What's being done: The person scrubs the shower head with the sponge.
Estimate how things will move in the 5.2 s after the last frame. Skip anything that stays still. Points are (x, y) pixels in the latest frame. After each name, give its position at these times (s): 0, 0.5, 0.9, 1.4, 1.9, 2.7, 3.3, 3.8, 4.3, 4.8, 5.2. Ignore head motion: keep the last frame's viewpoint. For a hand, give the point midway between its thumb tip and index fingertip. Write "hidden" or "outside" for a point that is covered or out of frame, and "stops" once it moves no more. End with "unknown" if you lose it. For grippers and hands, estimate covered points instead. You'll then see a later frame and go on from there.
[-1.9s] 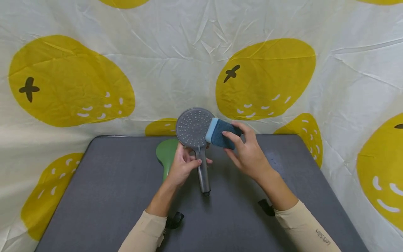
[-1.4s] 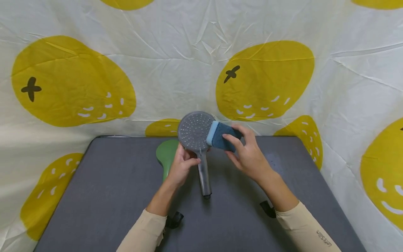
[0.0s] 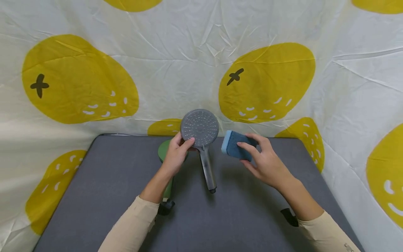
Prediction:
gray metallic shower head: (201, 136) (204, 135) (203, 131) (202, 130) (197, 127) (200, 127) (199, 129) (199, 129) (197, 130) (201, 130) (202, 130)
blue sponge: (237, 146) (222, 150) (214, 150) (215, 165) (215, 172) (217, 149) (211, 174) (209, 152) (208, 169) (214, 175) (220, 152)
left hand: (198, 133) (203, 134) (203, 132) (201, 128) (193, 125) (196, 126) stops
right hand: (244, 154) (230, 158) (221, 159) (222, 172) (223, 180) (224, 156) (219, 178) (215, 158) (216, 174) (223, 181) (227, 160)

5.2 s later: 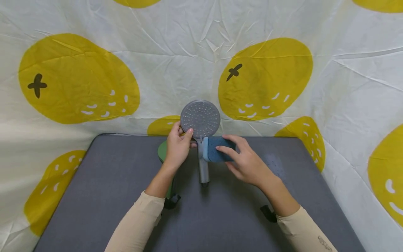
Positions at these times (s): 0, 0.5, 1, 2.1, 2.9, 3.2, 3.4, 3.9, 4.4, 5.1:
gray metallic shower head: (201, 127) (196, 124) (193, 118) (196, 128) (188, 126) (188, 127) (188, 131) (189, 131) (194, 128) (196, 127)
blue sponge: (218, 149) (215, 159) (210, 167) (214, 168) (211, 162) (214, 155) (217, 155) (220, 156) (217, 149) (210, 153)
left hand: (194, 125) (189, 122) (185, 115) (186, 125) (190, 122) (190, 125) (191, 128) (192, 129) (198, 127) (201, 128)
right hand: (225, 157) (224, 165) (219, 171) (222, 176) (217, 169) (221, 163) (225, 164) (227, 164) (223, 155) (218, 158)

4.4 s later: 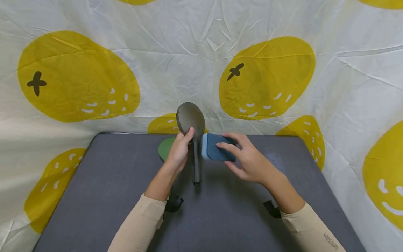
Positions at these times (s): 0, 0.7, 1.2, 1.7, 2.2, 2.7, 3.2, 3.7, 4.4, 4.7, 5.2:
gray metallic shower head: (194, 127) (196, 127) (191, 126) (200, 130) (204, 132) (199, 127) (197, 130) (198, 131) (193, 127) (199, 129) (194, 127)
blue sponge: (218, 148) (211, 152) (208, 178) (215, 156) (220, 149) (217, 169) (218, 176) (218, 146) (218, 165) (221, 157) (222, 154)
left hand: (198, 126) (201, 127) (196, 125) (199, 126) (200, 131) (194, 128) (193, 130) (197, 130) (188, 124) (194, 127) (189, 125)
right hand: (225, 155) (219, 158) (218, 182) (222, 162) (228, 156) (226, 174) (225, 181) (225, 154) (225, 173) (229, 163) (231, 161)

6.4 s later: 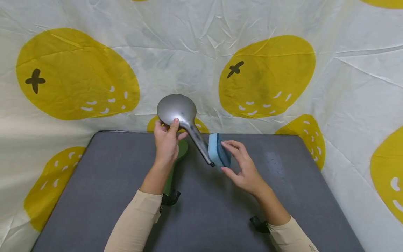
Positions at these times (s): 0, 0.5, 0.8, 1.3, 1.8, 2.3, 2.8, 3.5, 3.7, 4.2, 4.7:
gray metallic shower head: (182, 118) (180, 118) (178, 118) (177, 115) (176, 115) (186, 122) (201, 130) (214, 145) (215, 148) (216, 154) (218, 156)
blue sponge: (219, 150) (211, 162) (210, 162) (223, 147) (224, 155) (238, 159) (251, 155) (260, 154) (261, 156) (260, 157) (260, 161)
left hand: (176, 116) (175, 116) (171, 115) (169, 114) (169, 115) (180, 120) (197, 129) (211, 143) (213, 146) (215, 153) (214, 154)
right hand: (225, 157) (214, 169) (215, 168) (229, 150) (229, 156) (243, 163) (257, 159) (265, 158) (267, 159) (268, 160) (268, 163)

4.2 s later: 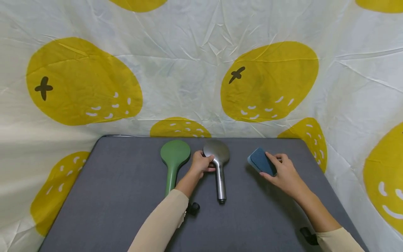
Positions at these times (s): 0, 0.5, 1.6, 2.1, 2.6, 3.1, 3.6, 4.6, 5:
blue sponge: (261, 162) (261, 165) (253, 161) (241, 159) (231, 158) (226, 155) (226, 155) (230, 152) (230, 151)
green shower head: (175, 159) (175, 159) (175, 159) (175, 159) (175, 159) (174, 169) (175, 169) (176, 167) (177, 158)
left hand: (216, 156) (216, 157) (205, 151) (190, 151) (174, 162) (176, 173) (176, 174) (180, 171) (181, 165)
right hand: (269, 165) (269, 167) (261, 164) (248, 161) (239, 159) (233, 158) (232, 158) (235, 155) (236, 153)

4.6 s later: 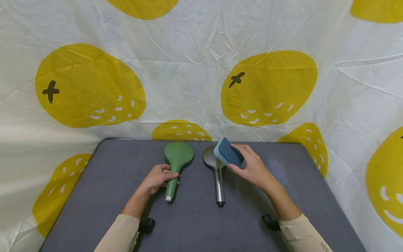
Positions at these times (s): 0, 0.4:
green shower head: (178, 160) (179, 152)

